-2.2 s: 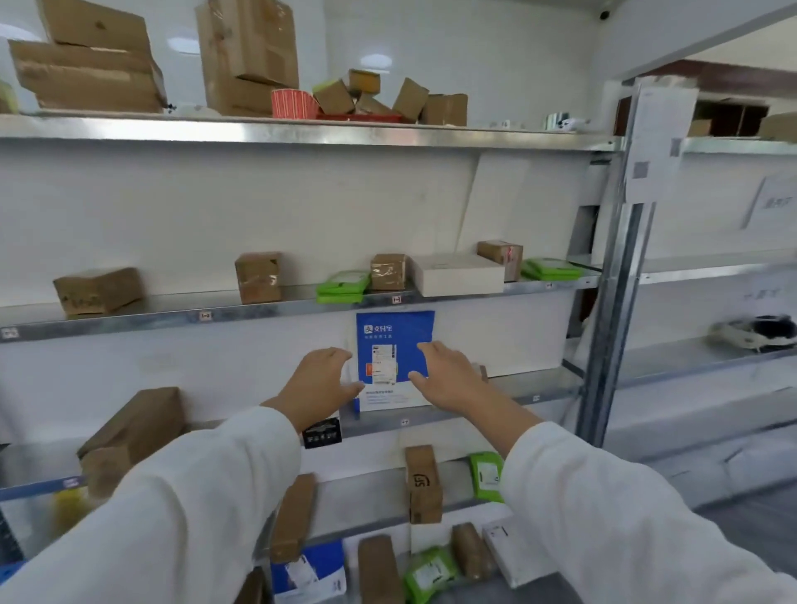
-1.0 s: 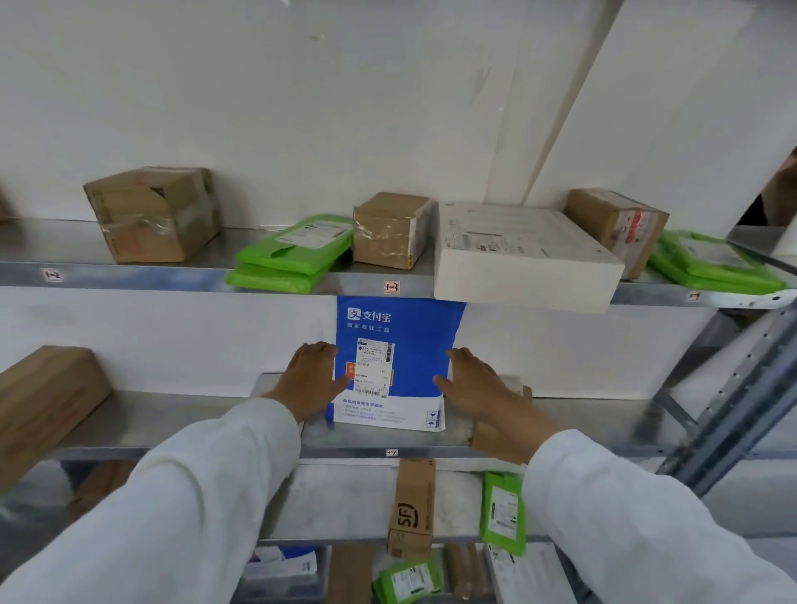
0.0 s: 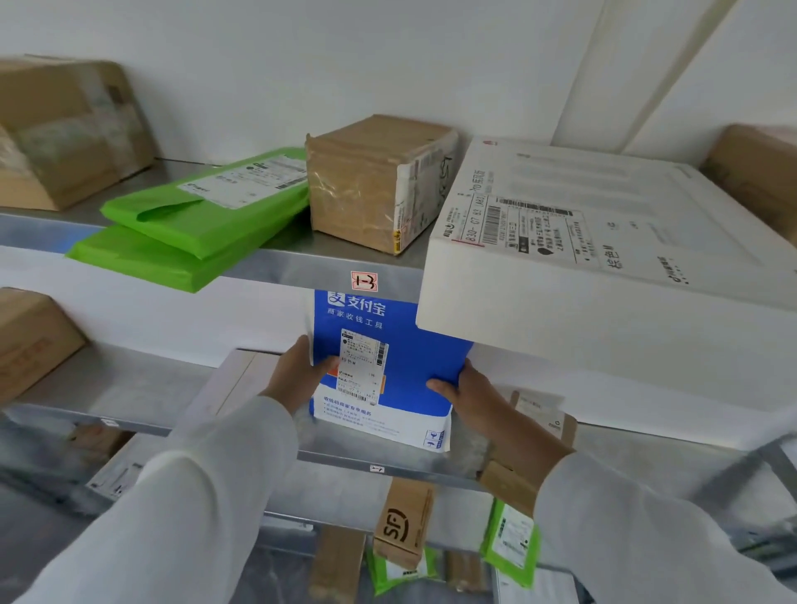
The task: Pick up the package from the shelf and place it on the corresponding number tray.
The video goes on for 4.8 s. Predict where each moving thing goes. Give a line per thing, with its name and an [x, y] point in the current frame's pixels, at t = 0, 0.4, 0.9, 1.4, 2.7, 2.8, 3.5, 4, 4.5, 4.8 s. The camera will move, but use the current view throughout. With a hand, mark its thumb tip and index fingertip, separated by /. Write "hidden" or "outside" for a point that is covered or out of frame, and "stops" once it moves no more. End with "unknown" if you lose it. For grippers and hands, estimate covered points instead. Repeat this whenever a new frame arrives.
blue and white Alipay envelope: [386, 367] [390, 384] [270, 542] outside hidden hidden hidden hidden hidden hidden
left hand: [337, 356]/[326, 350] [318, 369]/[317, 374] [158, 509]/[160, 527] outside unknown
right hand: [426, 379]/[437, 363] [430, 393]/[442, 369] [356, 527]/[359, 500] outside unknown

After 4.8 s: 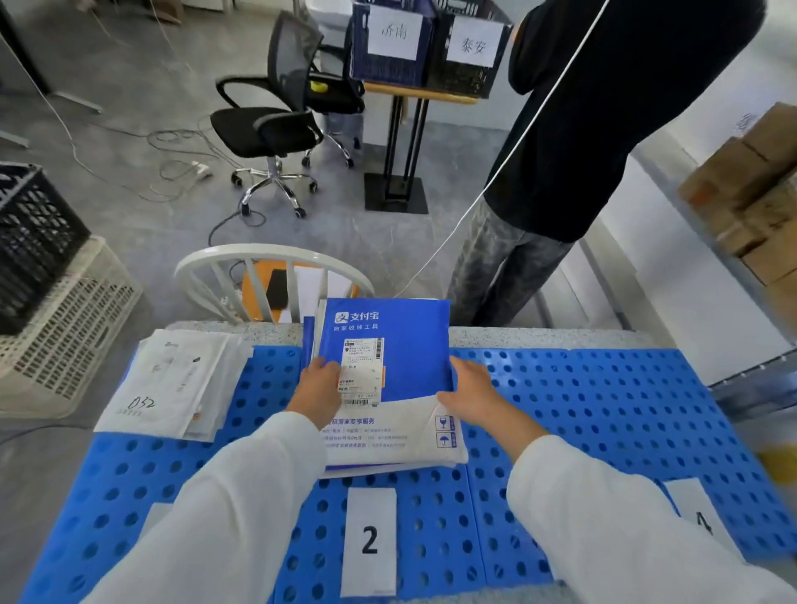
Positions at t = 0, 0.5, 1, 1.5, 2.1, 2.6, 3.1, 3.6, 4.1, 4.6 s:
blue and white Alipay envelope: [386, 381] [423, 394] stops
white Alipay envelope with yellow label: [778, 471] [778, 471] [778, 471] [778, 471] [778, 471] [778, 471] [778, 471] [787, 468] [768, 474] [763, 487]
left hand: [335, 384]/[338, 366] [536, 335]/[532, 309] outside outside outside [789, 465]/[783, 443] [776, 464]/[774, 449] [766, 464]/[768, 449] [755, 450]/[741, 427] [753, 447]/[735, 424]
right hand: [434, 389]/[447, 362] [594, 352]/[601, 319] outside outside outside outside [791, 506]/outside outside [796, 511]/outside [788, 527]/outside

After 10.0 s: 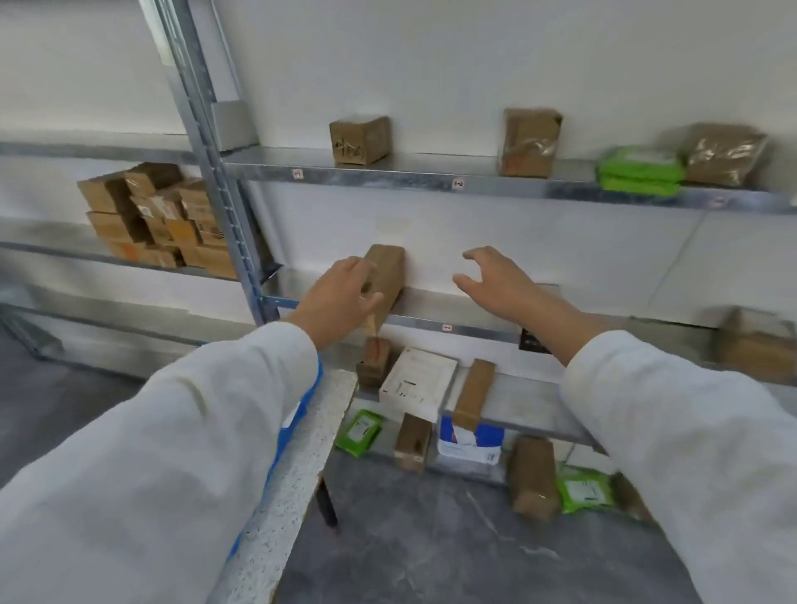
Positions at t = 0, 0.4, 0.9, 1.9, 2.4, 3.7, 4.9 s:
blue and white Alipay envelope with tilted label: [471, 438] [471, 438] [471, 438] [471, 438] [471, 438] [478, 464] [492, 433]
left hand: [378, 291]/[373, 270] [455, 374]/[454, 342] [459, 443]/[457, 419] [480, 445]/[473, 432] [461, 447]/[455, 433] [447, 461]/[446, 462] [436, 444]/[436, 440]
right hand: [456, 274]/[465, 253] [494, 369]/[507, 344] [504, 454]/[517, 435] [519, 449]/[519, 438] [487, 448]/[497, 437] [501, 466]/[500, 469] [525, 427]/[525, 429]

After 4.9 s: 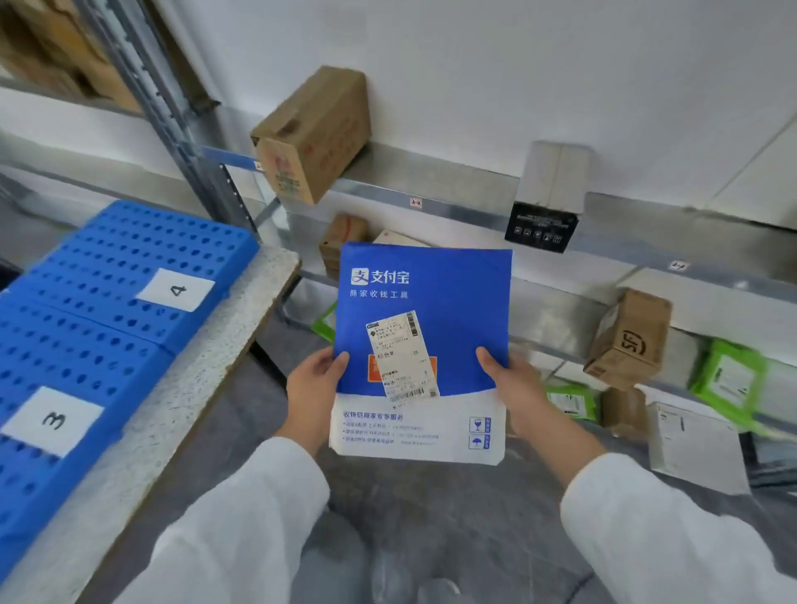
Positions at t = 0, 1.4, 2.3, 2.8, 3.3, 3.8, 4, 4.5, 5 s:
blue and white Alipay envelope with tilted label: [421, 354] outside outside outside outside stops
left hand: [349, 357]/[349, 353] outside outside outside outside unknown
right hand: [480, 347]/[479, 351] outside outside outside outside unknown

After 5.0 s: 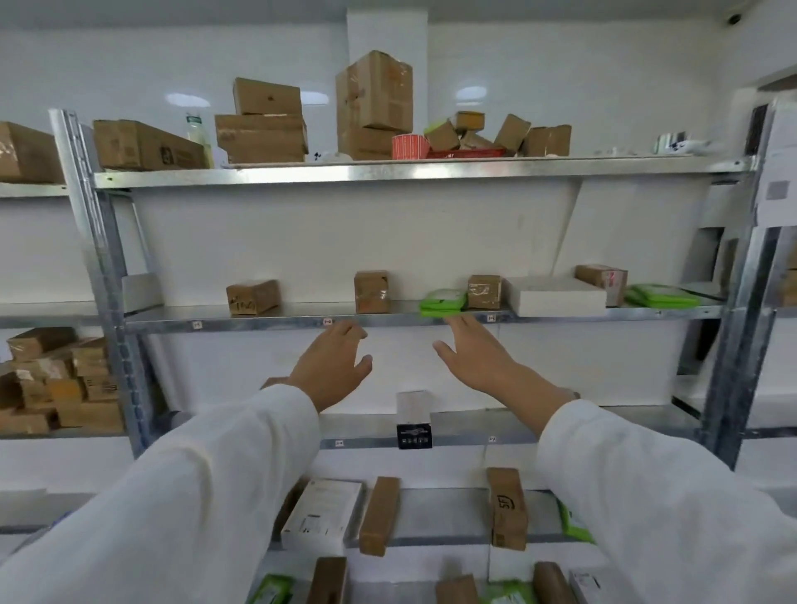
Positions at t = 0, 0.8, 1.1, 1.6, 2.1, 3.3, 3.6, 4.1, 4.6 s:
green mailer package with white label: [443, 300] [443, 300] [443, 300] [444, 298] [441, 299] [375, 360] [304, 406] [105, 562] outside
left hand: [371, 351]/[365, 330] [409, 300]/[409, 291] [427, 283]/[426, 274] [432, 298]/[421, 307] [428, 300]/[428, 308] [360, 378]/[354, 371] [294, 432]/[288, 423] outside outside
right hand: [436, 340]/[447, 323] [449, 299]/[461, 294] [460, 285]/[467, 292] [451, 298]/[454, 297] [445, 299]/[451, 299] [393, 367]/[388, 349] [328, 409]/[316, 392] [151, 536]/[129, 526] outside

